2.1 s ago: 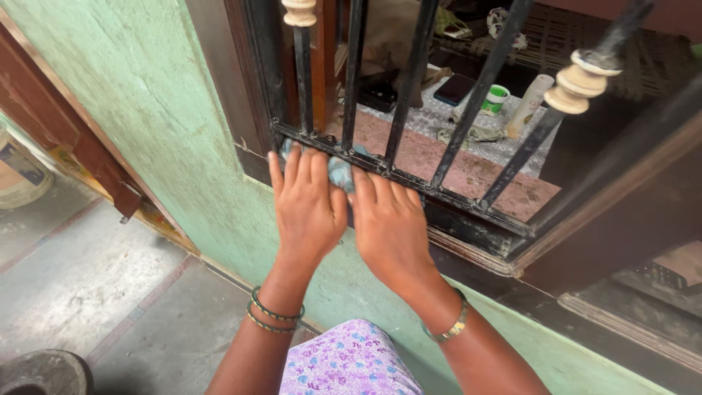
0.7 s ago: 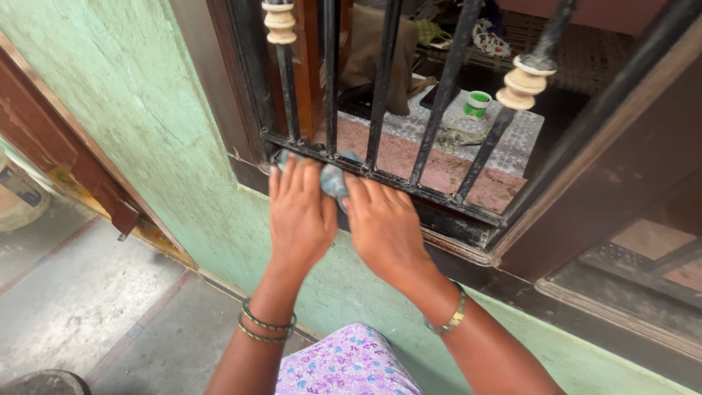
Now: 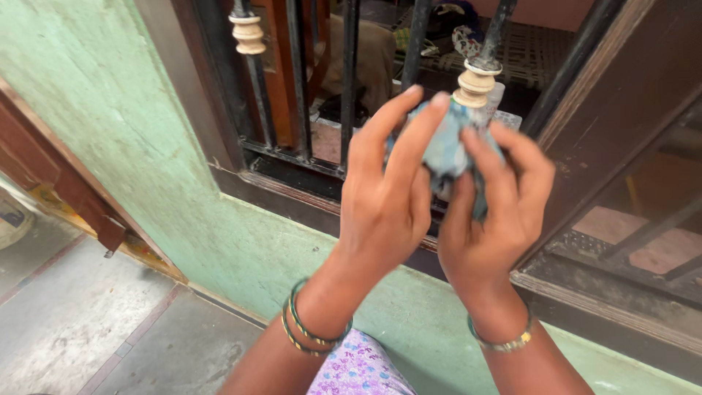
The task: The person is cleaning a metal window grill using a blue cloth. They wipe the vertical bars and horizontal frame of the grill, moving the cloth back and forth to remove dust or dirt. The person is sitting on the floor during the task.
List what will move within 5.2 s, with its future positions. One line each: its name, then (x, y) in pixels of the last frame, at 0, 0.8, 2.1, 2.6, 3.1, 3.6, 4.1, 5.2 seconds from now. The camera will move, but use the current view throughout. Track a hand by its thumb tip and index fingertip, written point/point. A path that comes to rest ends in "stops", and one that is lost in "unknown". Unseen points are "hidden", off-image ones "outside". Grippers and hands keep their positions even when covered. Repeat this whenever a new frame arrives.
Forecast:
blue patterned cloth: (444, 148) (408, 195) (431, 81) outside (390, 73) (347, 105) (309, 74) (268, 14)
left hand: (407, 167)/(421, 119) (377, 185)/(377, 132) (413, 155)/(407, 142) (422, 157)/(404, 154) (325, 164)/(298, 135) (323, 130)/(319, 127) (310, 148)/(313, 116) (288, 170)/(278, 129)
right hand: (465, 178)/(465, 144) (453, 198)/(439, 163) (511, 41)/outside outside (385, 97)/(439, 29) (368, 132)/(361, 66) (344, 76)/(322, 24) (288, 31)/outside

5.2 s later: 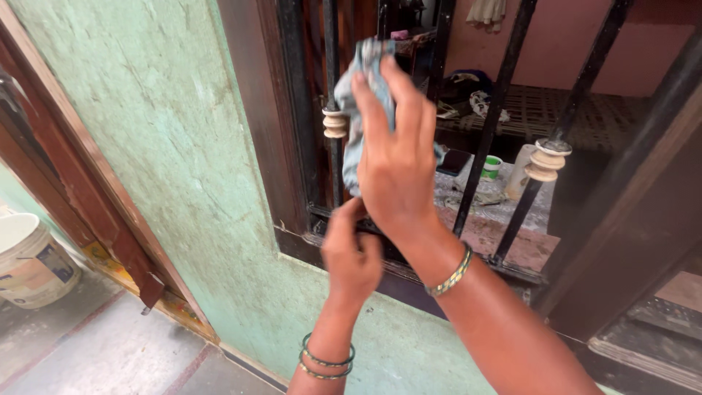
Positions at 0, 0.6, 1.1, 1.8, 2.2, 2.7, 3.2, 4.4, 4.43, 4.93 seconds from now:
blue patterned cloth: (362, 110) (352, 163) (347, 111) (333, 109) (330, 185) (330, 191) (358, 137) (424, 84) (423, 90) (414, 237)
left hand: (356, 232)/(349, 196) (356, 212)/(334, 192) (364, 220)/(332, 195) (373, 229)/(329, 195) (360, 231)/(316, 189) (360, 231)/(303, 186) (370, 235)/(325, 194) (361, 232)/(333, 198) (360, 232)/(333, 198) (382, 243)/(330, 197)
right hand: (374, 120)/(363, 80) (365, 158)/(341, 120) (331, 117)/(308, 72) (343, 107)/(317, 55) (340, 199)/(322, 160) (337, 194)/(323, 156) (400, 126)/(362, 89) (451, 68)/(441, 19) (447, 76)/(437, 26) (428, 262)/(403, 228)

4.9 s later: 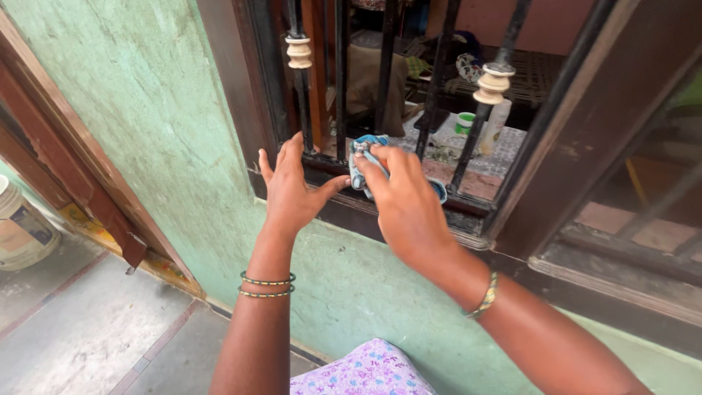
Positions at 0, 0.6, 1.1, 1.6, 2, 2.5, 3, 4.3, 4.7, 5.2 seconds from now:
blue patterned cloth: (371, 165) (430, 32) (413, 190) (500, 32) (474, 146) (435, 204) (394, 212) (353, 207) (362, 197) (371, 201)
left hand: (347, 181)/(297, 136) (345, 173)/(299, 137) (344, 171)/(294, 134) (343, 175)/(295, 139) (344, 173)/(296, 139) (363, 228)/(334, 195) (327, 202)/(320, 177) (362, 244)/(339, 206) (318, 190)/(312, 179) (382, 229)/(356, 191)
right hand: (384, 188)/(360, 155) (466, 25)/outside (432, 193)/(412, 159) (547, 42)/outside (513, 147)/(493, 102) (465, 240)/(444, 199) (381, 242)/(401, 198) (369, 213)/(374, 196) (414, 222)/(403, 211) (403, 227)/(393, 192)

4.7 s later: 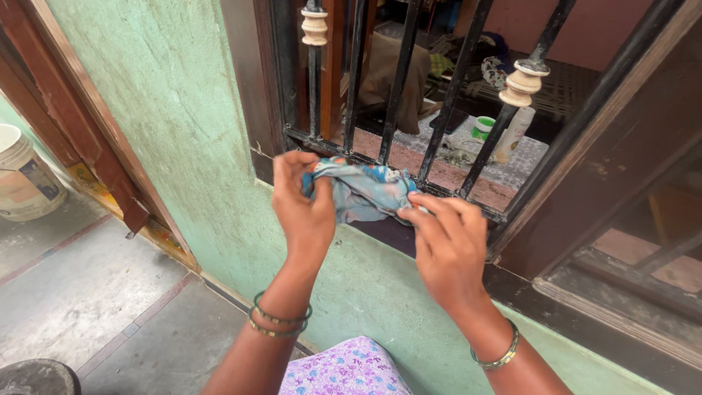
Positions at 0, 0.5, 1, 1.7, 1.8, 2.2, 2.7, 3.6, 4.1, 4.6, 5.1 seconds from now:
blue patterned cloth: (365, 191) (375, 196) (337, 160) (408, 188) (403, 186) (340, 158) (377, 187) (339, 162) (403, 205) (406, 118) outside
left hand: (321, 178)/(316, 165) (383, 227)/(360, 183) (330, 172)/(322, 153) (398, 205)/(397, 182) (391, 200)/(391, 180) (328, 166)/(326, 155) (367, 190)/(365, 181) (327, 166)/(325, 156) (389, 224)/(387, 200) (425, 126)/(377, 85) outside
right hand: (417, 224)/(407, 211) (405, 228)/(399, 190) (340, 191)/(349, 165) (411, 224)/(430, 194) (403, 216)/(424, 191) (335, 184)/(351, 162) (378, 217)/(391, 187) (336, 199)/(351, 160) (431, 252)/(420, 216) (460, 222)/(502, 163) (529, 74)/(540, 44)

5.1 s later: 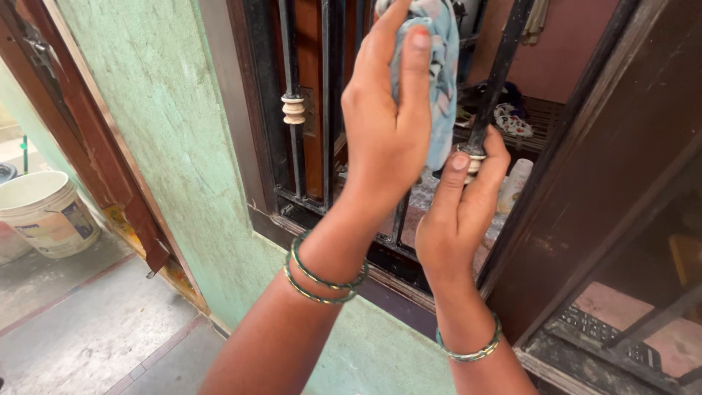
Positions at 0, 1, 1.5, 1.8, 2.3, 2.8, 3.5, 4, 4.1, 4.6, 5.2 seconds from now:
blue patterned cloth: (433, 71) (397, 211) (361, 74) (353, 178) (325, 49) (318, 200) (293, 102) (299, 158) (302, 173) (301, 60) (329, 214)
left hand: (418, 42)/(406, 9) (410, 200)/(387, 170) (384, 55)/(344, 35) (373, 169)/(338, 147) (341, 20)/outside (328, 198)/(300, 174) (280, 131)/(272, 72) (290, 177)/(285, 135) (294, 190)/(295, 155) (303, 109)/(274, 41) (314, 240)/(324, 196)
right hand: (458, 157)/(474, 127) (456, 163)/(465, 130) (453, 164)/(470, 134) (452, 164)/(466, 137) (451, 166)/(471, 139) (446, 166)/(469, 138) (445, 165)/(472, 139) (445, 163)/(472, 140) (446, 162)/(475, 140) (439, 163)/(475, 138) (417, 191)/(478, 157)

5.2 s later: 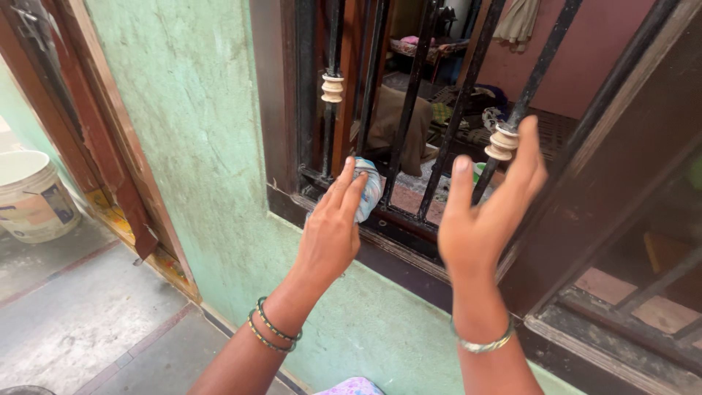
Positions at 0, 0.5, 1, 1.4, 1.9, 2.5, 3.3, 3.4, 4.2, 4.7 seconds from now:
blue patterned cloth: (365, 189) (424, 101) (412, 75) (403, 76) (390, 136) (455, 65) (521, 70) (505, 92) (454, 235) (449, 243)
left hand: (348, 214)/(363, 171) (407, 157)/(368, 80) (408, 197)/(398, 177) (397, 199)/(390, 183) (394, 209)/(391, 189) (389, 205)/(389, 178) (381, 217)/(385, 178) stops
right hand: (470, 161)/(532, 130) (430, 104)/(470, 79) (382, 98)/(408, 66) (403, 100)/(394, 59) (397, 160)/(393, 117) (465, 94)/(469, 43) (543, 101)/(550, 41) (520, 133)/(511, 72) (462, 243)/(462, 203) (456, 258)/(455, 218)

